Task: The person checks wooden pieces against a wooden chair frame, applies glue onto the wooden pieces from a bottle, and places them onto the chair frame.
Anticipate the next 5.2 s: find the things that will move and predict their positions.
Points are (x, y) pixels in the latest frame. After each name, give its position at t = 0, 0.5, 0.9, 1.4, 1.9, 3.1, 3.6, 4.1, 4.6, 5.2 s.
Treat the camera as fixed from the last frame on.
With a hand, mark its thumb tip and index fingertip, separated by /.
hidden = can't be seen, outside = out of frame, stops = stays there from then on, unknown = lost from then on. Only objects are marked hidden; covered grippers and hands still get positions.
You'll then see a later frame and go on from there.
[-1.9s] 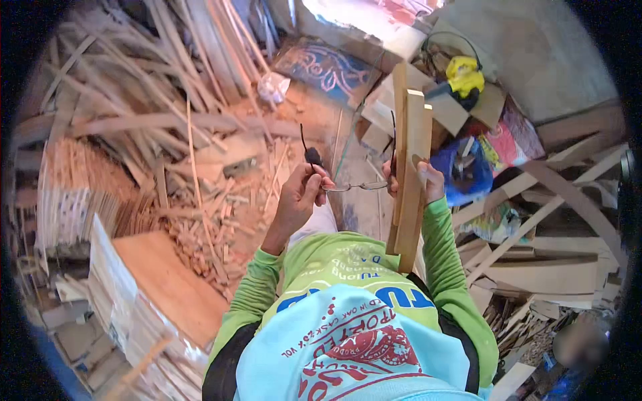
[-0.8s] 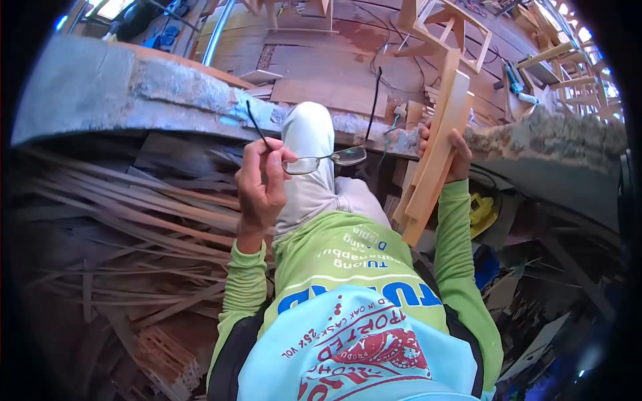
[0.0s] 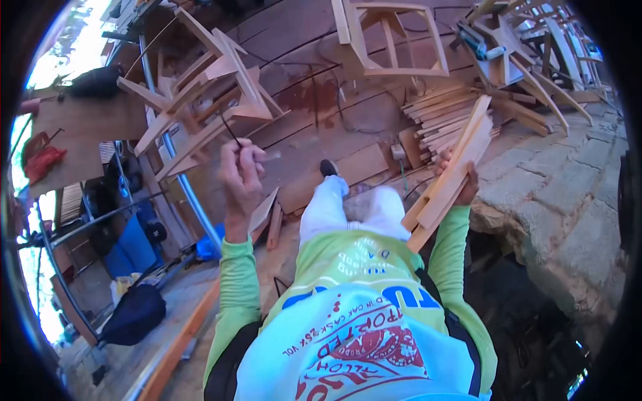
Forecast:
dark-framed eyeglasses: (276, 152) (249, 31) outside outside outside outside (388, 0) outside outside outside
bundle of wooden pieces: (451, 175) (455, 95) (453, 50) (436, 75) (459, 79) (476, 14) (432, 11) (440, 11) outside hidden
left hand: (247, 149)/(251, 145) (213, 33)/(217, 33) outside outside outside outside outside outside outside unknown
right hand: (476, 164)/(452, 148) (484, 83)/(463, 74) (479, 44)/(465, 40) (468, 78)/(456, 74) (484, 82)/(470, 76) (473, 6)/(468, 11) (436, 24)/(444, 22) (439, 8)/(433, 12) outside unknown

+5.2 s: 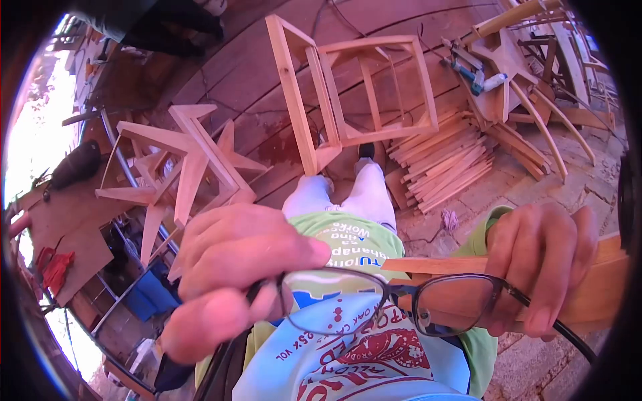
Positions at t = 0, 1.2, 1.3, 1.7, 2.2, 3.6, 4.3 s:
dark-framed eyeglasses: (399, 295) (468, 377) (473, 384) (494, 325) (500, 320) hidden hidden
bundle of wooden pieces: (542, 286) (539, 298) (541, 305) (546, 289) (564, 289) (553, 299) (461, 137)
left hand: (288, 318)/(229, 298) outside/(210, 391) outside outside/(306, 389) outside unknown

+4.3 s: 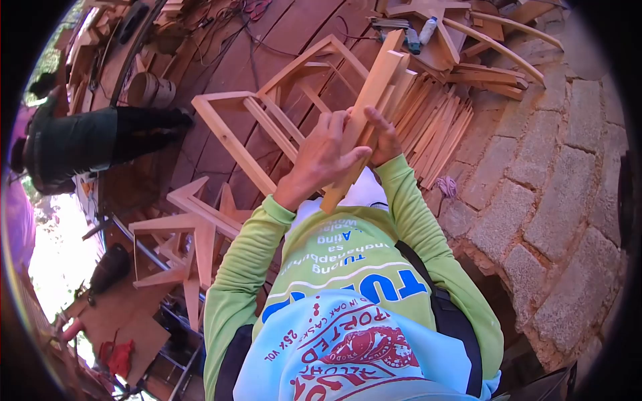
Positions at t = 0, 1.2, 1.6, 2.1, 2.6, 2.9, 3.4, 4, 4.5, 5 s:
bundle of wooden pieces: (369, 118) (365, 183) (382, 182) (398, 178) (393, 173) (380, 179) (374, 170) (368, 163) (364, 168) (367, 160)
small bundle of wooden slats: hidden (329, 156) (340, 147) (352, 107) (390, 113) (394, 109) (368, 123) (361, 124) (341, 114) (336, 138)
left hand: (365, 151)/(348, 116) (338, 169)/(335, 156) (348, 160)/(345, 150) (359, 140)/(355, 139) (405, 143)/(394, 137) (409, 138)/(387, 115) (383, 134)/(380, 124) (370, 133)/(362, 114) (357, 126)/(346, 121) (340, 174)/(327, 152)
right hand: (369, 106)/(354, 107) (386, 172)/(368, 151) (402, 175)/(383, 152) (416, 181)/(394, 152) (408, 173)/(389, 148) (394, 161)/(375, 145) (384, 156)/(368, 143) (376, 147)/(366, 134) (377, 147)/(363, 135) (386, 140)/(367, 130)

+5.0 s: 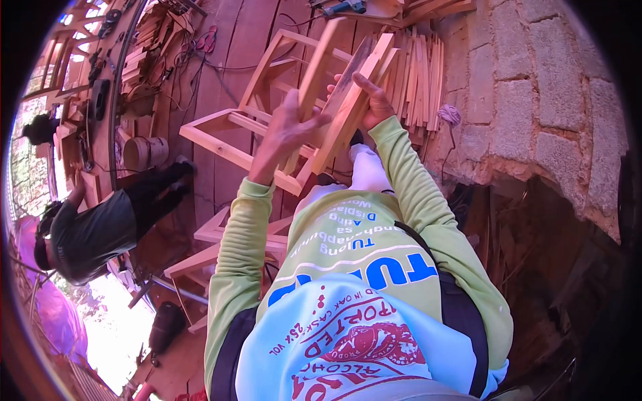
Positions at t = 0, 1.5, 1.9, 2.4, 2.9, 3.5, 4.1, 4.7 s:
bundle of wooden pieces: (352, 102) (362, 100) (360, 94) (361, 89) (350, 86) (345, 97) (373, 111) (401, 146)
small bundle of wooden slats: (310, 90) (302, 86) (341, 70) (350, 78) (351, 87) (299, 84) (289, 144) (326, 148)
left hand: (329, 119)/(309, 107) (317, 91)/(317, 86) (350, 98)/(327, 84) (350, 110)/(333, 93) (340, 126)/(330, 102) (311, 101)/(314, 84) (289, 148)/(300, 141) (329, 158)/(335, 154)
right hand: (357, 74)/(339, 77) (367, 81)/(349, 79) (362, 80)/(353, 74) (356, 75)/(334, 74) (357, 77)/(333, 76) (345, 80)/(328, 77) (391, 94)/(378, 90) (405, 139)/(398, 136)

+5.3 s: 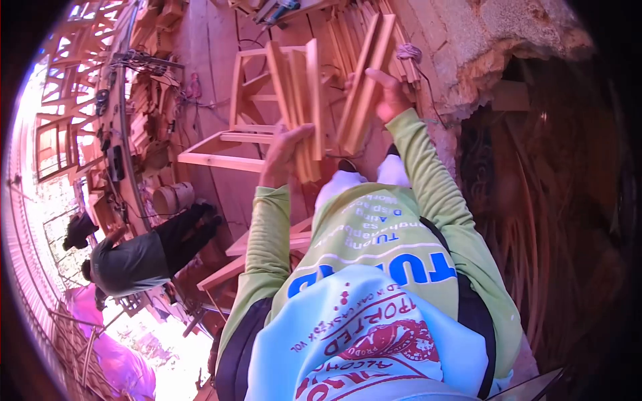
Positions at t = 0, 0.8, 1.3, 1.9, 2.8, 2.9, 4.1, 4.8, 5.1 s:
bundle of wooden pieces: (366, 84) (404, 104) (405, 104) (398, 99) (399, 118) (400, 117) (386, 100) (388, 104) (389, 106)
small bundle of wooden slats: (297, 108) (332, 100) (330, 94) (331, 84) (345, 86) (346, 85) (365, 94) (345, 94) (346, 108)
left hand: (311, 125)/(313, 116) (339, 110)/(342, 103) (340, 96)/(346, 97) (344, 106)/(342, 89) (356, 99)/(347, 81) (356, 99)/(348, 82) (377, 86)/(370, 79) (358, 89)/(359, 89) (361, 107)/(363, 105)
right hand: (368, 69)/(356, 72) (401, 81)/(397, 83) (405, 78)/(398, 81) (399, 73)/(391, 76) (399, 83)/(388, 81) (400, 83)/(388, 82) (389, 82)/(378, 78) (387, 88)/(380, 82) (395, 86)/(387, 76)

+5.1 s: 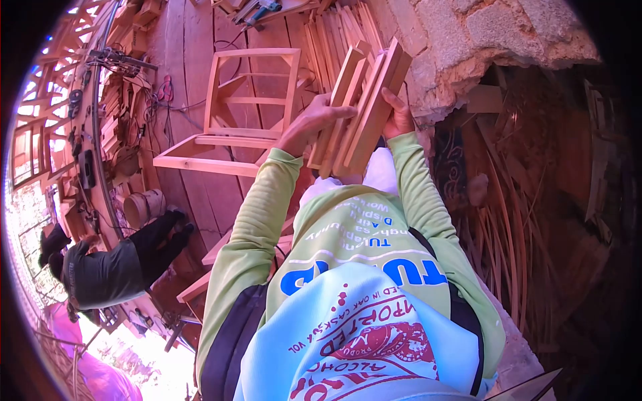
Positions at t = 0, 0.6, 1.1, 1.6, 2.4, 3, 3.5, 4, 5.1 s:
bundle of wooden pieces: (377, 108) (374, 109) (419, 137) (494, 130) (478, 83) hidden hidden hidden hidden
small bundle of wooden slats: (339, 108) (344, 109) (368, 115) (359, 116) (383, 126) (413, 93) (339, 105) (279, 83) (230, 73)
left hand: (355, 107)/(355, 106) (360, 108)/(356, 101) (381, 126)/(375, 121) (364, 129)/(357, 119) (391, 138)/(384, 127) (431, 100)/(420, 96) (341, 104)/(339, 100) (271, 93)/(274, 89) (189, 110)/(199, 94)
right hand: (384, 89)/(376, 79) (375, 92)/(372, 79) (434, 127)/(424, 120) (503, 123)/(497, 118) (488, 73)/(486, 75) (431, 100)/(408, 100) (354, 85)/(333, 86) (277, 63)/(264, 76) (218, 61)/(214, 69)

